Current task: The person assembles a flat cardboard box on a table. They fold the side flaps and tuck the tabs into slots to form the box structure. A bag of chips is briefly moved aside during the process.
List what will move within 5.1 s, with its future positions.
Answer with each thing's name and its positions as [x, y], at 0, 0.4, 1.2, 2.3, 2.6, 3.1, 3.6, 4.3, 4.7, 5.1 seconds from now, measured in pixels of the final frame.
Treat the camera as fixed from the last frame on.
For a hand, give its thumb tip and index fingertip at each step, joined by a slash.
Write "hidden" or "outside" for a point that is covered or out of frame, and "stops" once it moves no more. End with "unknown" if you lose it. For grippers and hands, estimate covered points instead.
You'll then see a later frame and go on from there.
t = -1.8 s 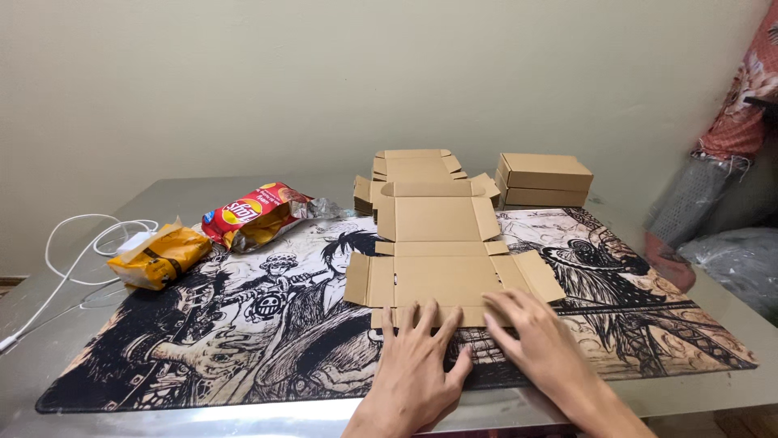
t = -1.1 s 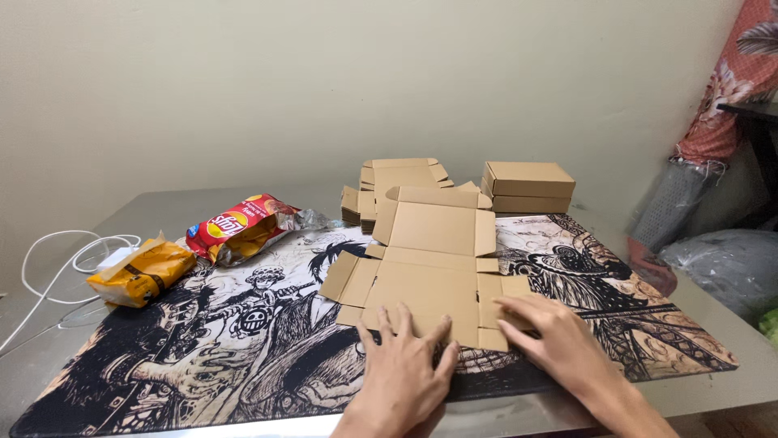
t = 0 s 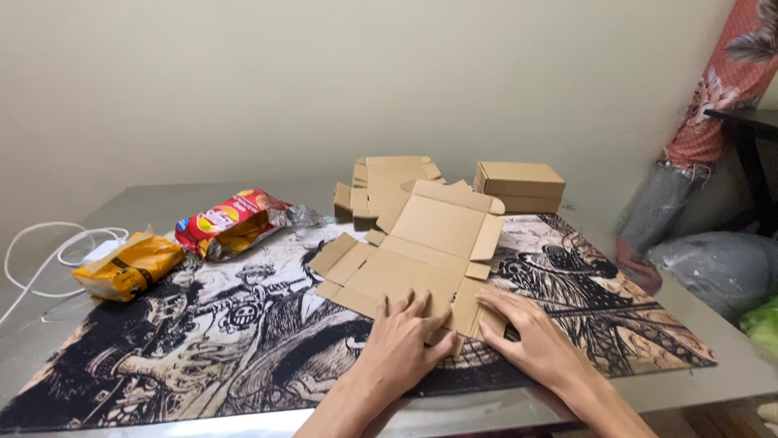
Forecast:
flat brown cardboard box blank: [423, 255] [423, 256] [433, 265] [438, 278] [434, 279] [434, 278] [432, 282] [424, 284] stops
left hand: [458, 345]/[452, 318] [459, 345]/[453, 324] [460, 352]/[441, 358] [390, 356]/[414, 347] [382, 357]/[407, 345] [391, 366]/[409, 343] [392, 369]/[395, 342] [388, 366]/[399, 338] [391, 364]/[399, 328] [378, 378]/[417, 337]
right hand: [482, 334]/[476, 303] [476, 338]/[470, 328] [474, 340]/[464, 315] [448, 360]/[433, 336] [436, 360]/[416, 338] [442, 350]/[431, 330] [435, 356]/[427, 332] [432, 361]/[421, 341] [433, 355]/[425, 338] [433, 354]/[426, 337]

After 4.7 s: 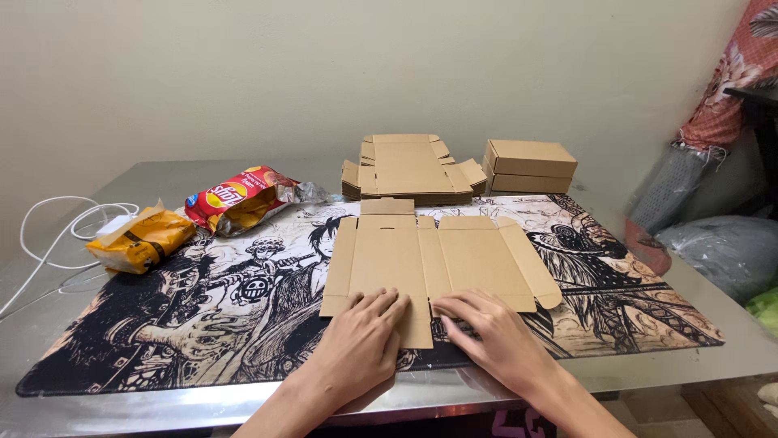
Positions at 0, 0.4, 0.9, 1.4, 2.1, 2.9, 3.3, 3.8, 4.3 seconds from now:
left hand: [400, 338]/[408, 304] [387, 351]/[426, 312] [382, 356]/[436, 309] [418, 336]/[434, 321] [432, 341]/[438, 325] [425, 337]/[429, 320] [425, 338]/[430, 319] [426, 339]/[432, 316] [435, 349]/[447, 314]
right hand: [441, 329]/[434, 313] [442, 329]/[435, 312] [442, 330]/[435, 313] [450, 323]/[446, 307] [481, 307]/[478, 305] [480, 308]/[478, 303] [477, 310]/[477, 313] [475, 312]/[475, 313] [484, 304]/[485, 306]

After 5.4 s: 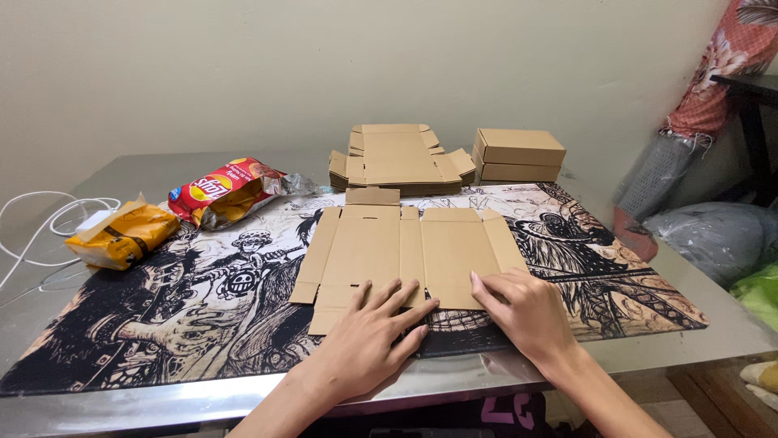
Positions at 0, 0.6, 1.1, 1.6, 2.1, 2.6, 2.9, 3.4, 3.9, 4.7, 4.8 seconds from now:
left hand: [426, 339]/[441, 307] [426, 340]/[441, 308] [426, 340]/[441, 309] [439, 340]/[443, 309] [443, 343]/[446, 306] [452, 337]/[450, 313] [457, 333]/[451, 322] [463, 315]/[466, 315] [480, 305]/[468, 317] stops
right hand: [475, 288]/[481, 300] [472, 289]/[481, 300] [474, 289]/[482, 303] [464, 301]/[468, 306] [483, 299]/[486, 307] [487, 308]/[485, 303] [492, 314]/[484, 301] [521, 291]/[524, 297] [520, 300]/[521, 309] [501, 309]/[488, 294] [502, 308]/[490, 291]

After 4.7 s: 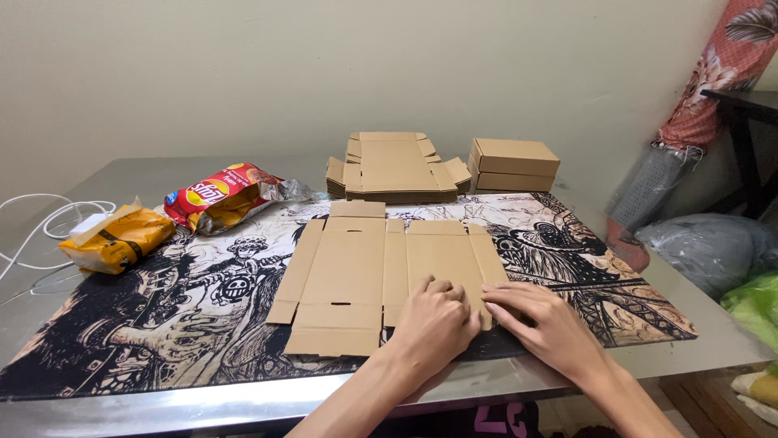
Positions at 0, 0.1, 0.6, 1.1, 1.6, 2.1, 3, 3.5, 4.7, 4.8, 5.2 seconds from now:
flat brown cardboard box blank: [395, 268] [394, 268] [396, 268] [395, 269] [396, 268] [413, 285] [414, 287] [413, 284] [424, 278] stops
left hand: [478, 317]/[463, 318] [477, 316]/[461, 320] [489, 323]/[486, 313] [488, 324]/[487, 316] [486, 319]/[472, 322] [443, 287]/[427, 264] [440, 273]/[432, 254] [435, 267]/[435, 249] [402, 260]/[402, 249] [400, 259]/[397, 249] [376, 255]/[376, 244]
right hand: [492, 318]/[480, 303] [494, 317]/[482, 300] [488, 294]/[474, 270] [462, 259]/[460, 238] [458, 251]/[462, 233] [466, 261]/[469, 247] [443, 257]/[456, 271] [438, 249]/[449, 258] [407, 250]/[409, 255] [408, 251]/[411, 256] [399, 245]/[408, 249]

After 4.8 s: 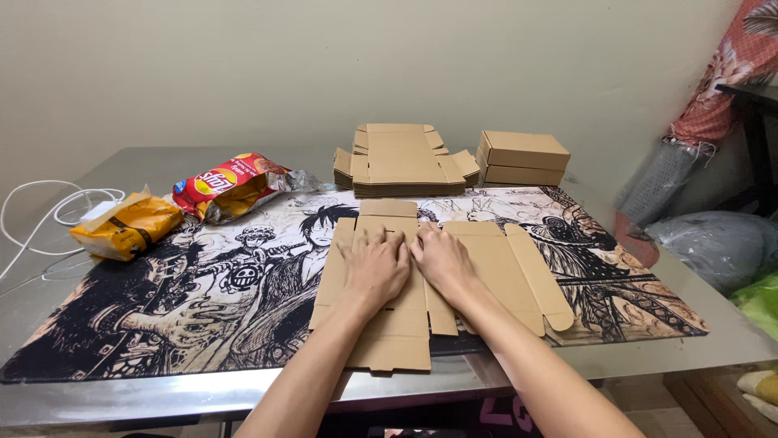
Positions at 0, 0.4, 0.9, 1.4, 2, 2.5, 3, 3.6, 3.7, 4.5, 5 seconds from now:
left hand: [407, 251]/[404, 241] [384, 246]/[383, 235] [373, 250]/[369, 241] [371, 247]/[365, 247] [373, 249]/[374, 240] [382, 256]/[374, 239] [383, 249]/[381, 242] stops
right hand: [415, 243]/[418, 248] [406, 237]/[415, 242] [398, 249]/[401, 236] [390, 249]/[395, 241] [382, 244]/[385, 232] [385, 243]/[391, 228] [388, 244]/[382, 237] [379, 239]/[376, 237] stops

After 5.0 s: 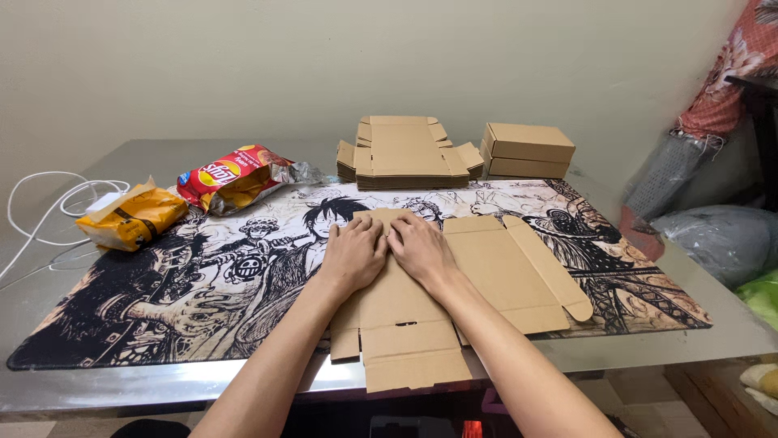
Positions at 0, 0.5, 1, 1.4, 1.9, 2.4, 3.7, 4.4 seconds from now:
flat brown cardboard box blank: [445, 274] [445, 274] [446, 273] [445, 273] [445, 274] [442, 271] [433, 261] [424, 251]
left hand: [386, 241]/[385, 233] [388, 243]/[390, 233] [388, 243]/[392, 231] [388, 242]/[391, 231] [387, 240]/[392, 231] [387, 237]/[395, 230] [381, 240]/[378, 232] [424, 262]/[410, 240]
right hand: [388, 233]/[386, 229] [387, 233]/[383, 226] [390, 233]/[384, 229] [390, 234]/[383, 229] [388, 254]/[387, 239] [430, 267]/[427, 244] [469, 227]/[470, 214] [424, 245]/[419, 232]

